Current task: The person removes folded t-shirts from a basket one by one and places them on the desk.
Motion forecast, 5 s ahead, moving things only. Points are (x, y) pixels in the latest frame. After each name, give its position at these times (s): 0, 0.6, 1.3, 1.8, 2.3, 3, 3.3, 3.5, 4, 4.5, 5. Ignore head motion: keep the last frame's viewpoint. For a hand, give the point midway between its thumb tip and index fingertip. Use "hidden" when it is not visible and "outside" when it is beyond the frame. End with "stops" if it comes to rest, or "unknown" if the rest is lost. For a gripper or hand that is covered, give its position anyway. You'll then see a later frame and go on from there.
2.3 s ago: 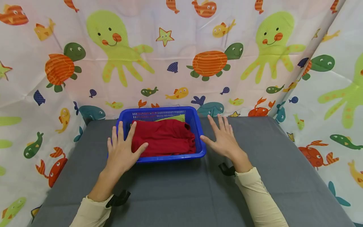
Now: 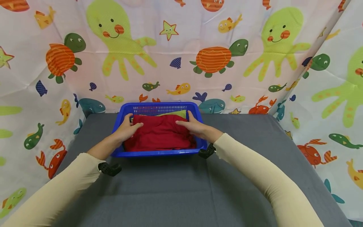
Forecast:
red folded t-shirt: (160, 133) (160, 133) (159, 133) (158, 133) (158, 132) (158, 131) (159, 130) (158, 129) (158, 126) (157, 122) (158, 122)
left hand: (139, 118) (139, 117) (145, 121) (148, 128) (145, 127) (145, 126) (144, 124) (143, 122) (142, 117) (139, 112) (139, 110)
right hand: (184, 116) (183, 118) (178, 121) (174, 130) (177, 127) (177, 123) (179, 117) (178, 115) (177, 116) (178, 109) (182, 112)

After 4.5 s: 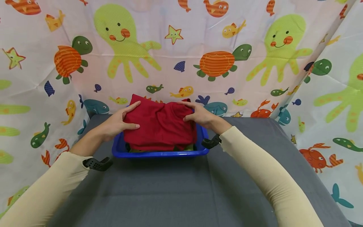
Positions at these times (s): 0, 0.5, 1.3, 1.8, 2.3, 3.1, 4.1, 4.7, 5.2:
red folded t-shirt: (161, 124) (162, 126) (168, 119) (183, 116) (203, 115) (224, 119) (238, 126) (241, 123) (241, 122)
left hand: (143, 114) (144, 112) (146, 106) (158, 104) (177, 104) (202, 108) (219, 113) (224, 112) (225, 114)
right hand: (182, 111) (185, 115) (192, 103) (204, 98) (222, 96) (240, 99) (250, 105) stops

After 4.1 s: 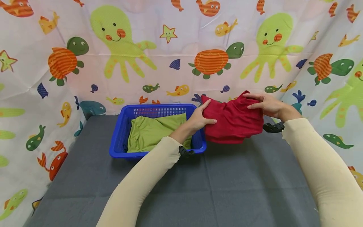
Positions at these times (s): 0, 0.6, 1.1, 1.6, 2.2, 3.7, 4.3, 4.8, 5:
red folded t-shirt: (233, 120) (236, 116) (236, 116) (238, 122) (235, 124) (226, 125) stops
left hand: (215, 110) (219, 109) (221, 110) (224, 113) (222, 114) (208, 112) (185, 118) (171, 121) (164, 120)
right hand: (245, 101) (244, 100) (245, 101) (248, 105) (245, 107) (223, 106) (211, 112) (201, 113) (196, 111)

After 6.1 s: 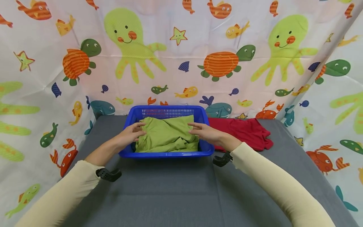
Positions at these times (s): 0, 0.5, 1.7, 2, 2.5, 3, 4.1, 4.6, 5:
lime green folded t-shirt: (167, 135) (166, 130) (166, 130) (165, 131) (165, 130) (165, 128) (163, 131) (162, 128) (161, 127)
right hand: (190, 128) (189, 124) (189, 125) (189, 123) (187, 123) (188, 123) (187, 119) (180, 124) (179, 129)

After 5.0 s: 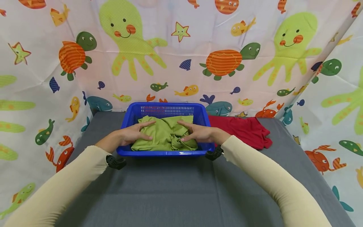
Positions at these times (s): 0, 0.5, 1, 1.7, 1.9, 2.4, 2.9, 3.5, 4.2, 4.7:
lime green folded t-shirt: (164, 134) (166, 135) (168, 132) (171, 127) (173, 127) (181, 123) (186, 116) (201, 105) (239, 106) (263, 118)
left hand: (156, 129) (154, 128) (154, 123) (154, 118) (156, 117) (163, 114) (168, 107) (180, 94) (215, 94) (237, 105)
right hand: (181, 131) (185, 131) (190, 123) (193, 118) (195, 117) (203, 113) (210, 108) (224, 95) (264, 95) (285, 105)

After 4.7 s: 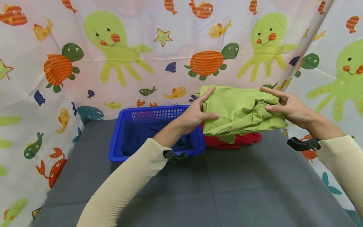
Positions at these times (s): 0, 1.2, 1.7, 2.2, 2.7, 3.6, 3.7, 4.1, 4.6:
lime green folded t-shirt: (243, 111) (251, 142) (247, 151) (242, 157) (241, 158) stops
left hand: (217, 101) (231, 135) (230, 145) (224, 153) (221, 158) (218, 163) (218, 163) (218, 164) (215, 161)
right hand: (262, 98) (268, 128) (263, 141) (258, 151) (258, 156) (260, 159) (260, 159) (261, 158) (265, 153)

